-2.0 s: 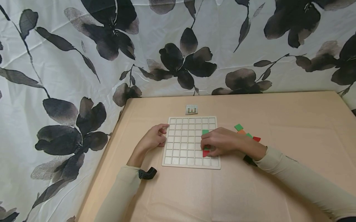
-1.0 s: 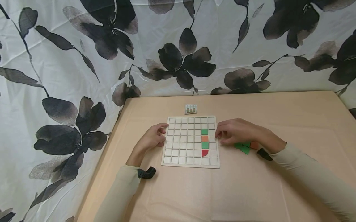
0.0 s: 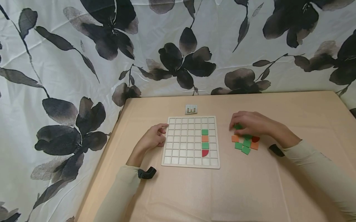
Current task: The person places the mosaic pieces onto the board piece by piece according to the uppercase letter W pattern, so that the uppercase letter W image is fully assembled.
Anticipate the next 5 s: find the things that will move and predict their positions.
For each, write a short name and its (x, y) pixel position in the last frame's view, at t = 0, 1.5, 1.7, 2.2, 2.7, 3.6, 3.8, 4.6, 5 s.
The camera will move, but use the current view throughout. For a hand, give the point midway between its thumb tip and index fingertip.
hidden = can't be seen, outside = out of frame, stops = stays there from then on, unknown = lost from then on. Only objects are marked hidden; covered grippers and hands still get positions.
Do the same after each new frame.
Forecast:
green square tile: (238, 127) (238, 126) (237, 126) (238, 126) (237, 125) (235, 125) (233, 125) (222, 130) (218, 132)
right hand: (233, 133) (237, 128) (237, 128) (238, 128) (239, 127) (235, 127) (233, 128) (222, 131) (217, 134)

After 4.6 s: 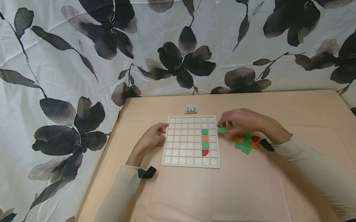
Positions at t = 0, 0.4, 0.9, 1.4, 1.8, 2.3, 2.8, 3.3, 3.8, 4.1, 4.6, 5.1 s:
green square tile: (222, 130) (217, 132) (212, 136) (207, 140) (202, 143) (199, 148) (198, 150) stops
right hand: (222, 131) (217, 134) (212, 138) (206, 141) (202, 145) (200, 150) (198, 152) (199, 153) (199, 153) (201, 151) (212, 144) (223, 138)

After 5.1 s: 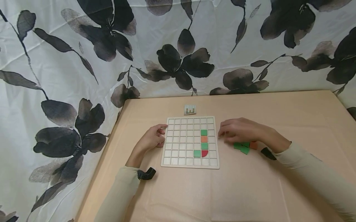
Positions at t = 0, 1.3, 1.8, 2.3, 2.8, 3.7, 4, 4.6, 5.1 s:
orange square tile: hidden (232, 140) (231, 138) (231, 138) (230, 137) (229, 137) (228, 136) (225, 134) (218, 134)
right hand: (222, 139) (233, 141) (230, 140) (231, 140) (230, 139) (229, 139) (229, 138) (226, 135) (218, 135)

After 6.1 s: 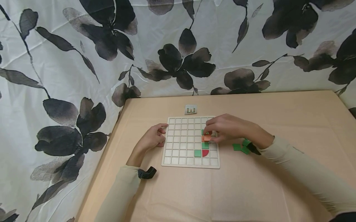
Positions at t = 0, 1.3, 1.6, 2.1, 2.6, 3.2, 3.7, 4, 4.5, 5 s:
orange square tile: (207, 138) (195, 148) (193, 150) (191, 152) stops
right hand: (206, 139) (195, 149) (193, 151) (190, 153) (191, 153) (197, 149) (209, 144) (217, 139) (229, 137) (241, 138)

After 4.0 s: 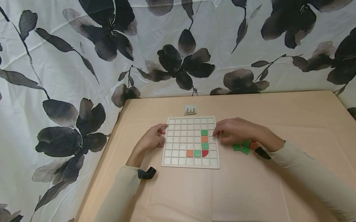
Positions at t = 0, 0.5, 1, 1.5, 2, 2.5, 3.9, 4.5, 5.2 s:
green square tile: (247, 136) (247, 136) (247, 136) (246, 138) (245, 137) (247, 135) (245, 133) (244, 134) (239, 131)
right hand: (217, 139) (228, 138) (240, 138) (245, 140) (246, 138) (247, 138) (247, 134) (247, 135) (241, 133)

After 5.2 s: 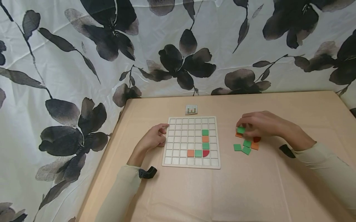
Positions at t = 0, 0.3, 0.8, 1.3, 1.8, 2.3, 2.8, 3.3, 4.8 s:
green square tile: (241, 130) (236, 129) (228, 129) (220, 130) (214, 132) (207, 134) (203, 136) (200, 139) (191, 145)
right hand: (242, 132) (237, 132) (228, 130) (220, 132) (213, 134) (207, 135) (202, 139) (199, 140) (190, 146)

